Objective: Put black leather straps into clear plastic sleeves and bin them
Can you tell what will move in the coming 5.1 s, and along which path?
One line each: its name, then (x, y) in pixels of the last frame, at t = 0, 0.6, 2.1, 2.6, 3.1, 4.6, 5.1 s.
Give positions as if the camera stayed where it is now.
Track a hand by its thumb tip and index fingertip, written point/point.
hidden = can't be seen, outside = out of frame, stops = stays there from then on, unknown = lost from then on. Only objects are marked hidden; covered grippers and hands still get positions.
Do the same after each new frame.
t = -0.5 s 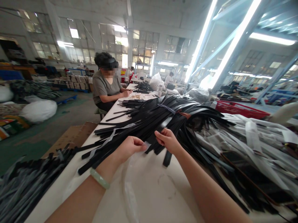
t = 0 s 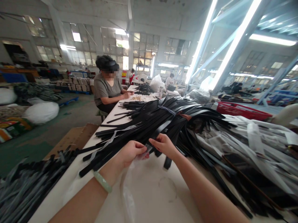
black leather strap: (162, 127) (163, 130) (168, 127) (153, 141) (153, 146) (141, 165) (114, 206)
clear plastic sleeve: (127, 192) (129, 191) (122, 207) (114, 212) (114, 216) outside outside
left hand: (151, 149)/(149, 153) (153, 151)/(149, 156) (124, 209)/(119, 221) unknown
right hand: (150, 139)/(156, 145) (154, 132)/(152, 139) (157, 137)/(155, 136) (134, 162)/(134, 162) (145, 141)/(142, 150) (147, 145)/(144, 154) (141, 154)/(140, 159)

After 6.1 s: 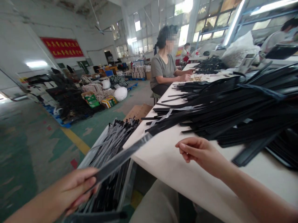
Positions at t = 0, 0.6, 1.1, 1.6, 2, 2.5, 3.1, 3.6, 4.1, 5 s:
clear plastic sleeve: (163, 116) (163, 116) (165, 125) (169, 140) (197, 136) (195, 126) (194, 148) (191, 152) (189, 153) (182, 148)
left hand: (98, 177)/(96, 186) (147, 120)/(145, 113) unknown
right hand: (182, 145)/(181, 148) (192, 130)/(189, 131) (189, 140)/(182, 131) (192, 142)/(184, 125) (211, 119)/(202, 117) (212, 117)/(208, 120) (190, 130)/(192, 133) (195, 128)/(196, 123) (201, 123)/(203, 131) (222, 119)/(223, 127)

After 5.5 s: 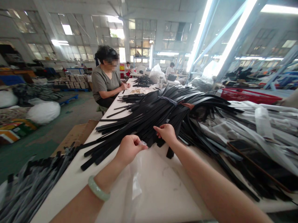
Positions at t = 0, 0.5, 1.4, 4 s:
clear plastic sleeve: (136, 185) (133, 185) (127, 187) (133, 166)
black leather strap: (165, 121) (168, 119) (161, 119) (147, 137)
left hand: (147, 147)/(140, 149) (145, 148)/(143, 148) (147, 141)/(147, 149) (146, 139)/(146, 141)
right hand: (154, 127)/(158, 132) (157, 126)/(163, 131) (146, 138)/(153, 142) (144, 130)/(140, 133)

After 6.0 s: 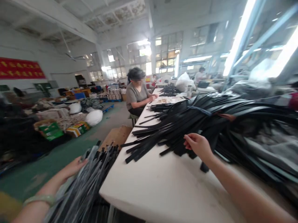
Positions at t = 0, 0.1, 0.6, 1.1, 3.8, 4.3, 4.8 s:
clear plastic sleeve: hidden hidden hidden hidden (158, 148) (179, 170) (183, 177)
left hand: (90, 157)/(87, 156) (107, 145)/(102, 141) (162, 136)/(164, 136) (166, 133)/(167, 136) (155, 137)/(159, 132) (175, 144)/(173, 149) (177, 148)/(172, 150)
right hand: (184, 136)/(184, 140) (190, 134)/(190, 137) (182, 141)/(178, 141) (183, 140)/(179, 141) (169, 147)/(165, 145) (171, 149)/(173, 140) (180, 131)/(180, 135)

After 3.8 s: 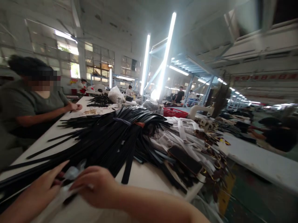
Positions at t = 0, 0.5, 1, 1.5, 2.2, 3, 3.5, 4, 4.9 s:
clear plastic sleeve: (58, 201) (91, 221) outside outside (101, 222) (102, 211) (101, 214) (98, 216) outside
black leather strap: hidden hidden hidden hidden hidden (111, 149) (103, 145) (103, 145) (110, 143)
left hand: (61, 178)/(72, 166) (89, 179)/(86, 188) (94, 183)/(84, 190) (95, 193)/(88, 197) (94, 189)/(87, 194) (93, 183)/(90, 187) (92, 184)/(91, 186) (92, 180)/(90, 187) (89, 176)/(90, 184)
right hand: (77, 189)/(70, 191) (84, 188)/(89, 171) (103, 153)/(103, 157) (100, 154)/(103, 159) (105, 150)/(108, 150) (108, 152)/(113, 154) (92, 165)/(100, 165) (89, 173)/(97, 172) (87, 169)/(89, 175)

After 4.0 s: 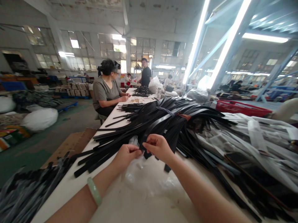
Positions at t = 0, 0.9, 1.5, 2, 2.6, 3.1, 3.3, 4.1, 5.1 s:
clear plastic sleeve: (149, 180) (126, 178) (120, 184) (108, 201) outside outside outside (117, 218) outside
black leather strap: (151, 127) (157, 126) (153, 133) (143, 148) (139, 164) (139, 168) (135, 173) (128, 191) outside
crumpled clear plastic piece: (134, 141) (135, 141) (132, 143) (132, 142) (131, 147) (130, 149) (131, 149) (132, 146) (134, 150)
left hand: (144, 151)/(141, 156) (142, 148)/(142, 154) (142, 148)/(142, 156) (140, 148)/(143, 158) (145, 153)/(146, 163) (143, 154)/(143, 165) (142, 153)/(142, 162) (139, 148)/(144, 161) (135, 172)/(134, 186)
right hand: (142, 145)/(147, 147) (141, 142)/(141, 147) (144, 139)/(140, 142) (138, 147)/(136, 151) (145, 141)/(143, 145) (148, 138)/(148, 139) (139, 150)/(141, 154) (141, 150)/(145, 154) (140, 150)/(142, 155)

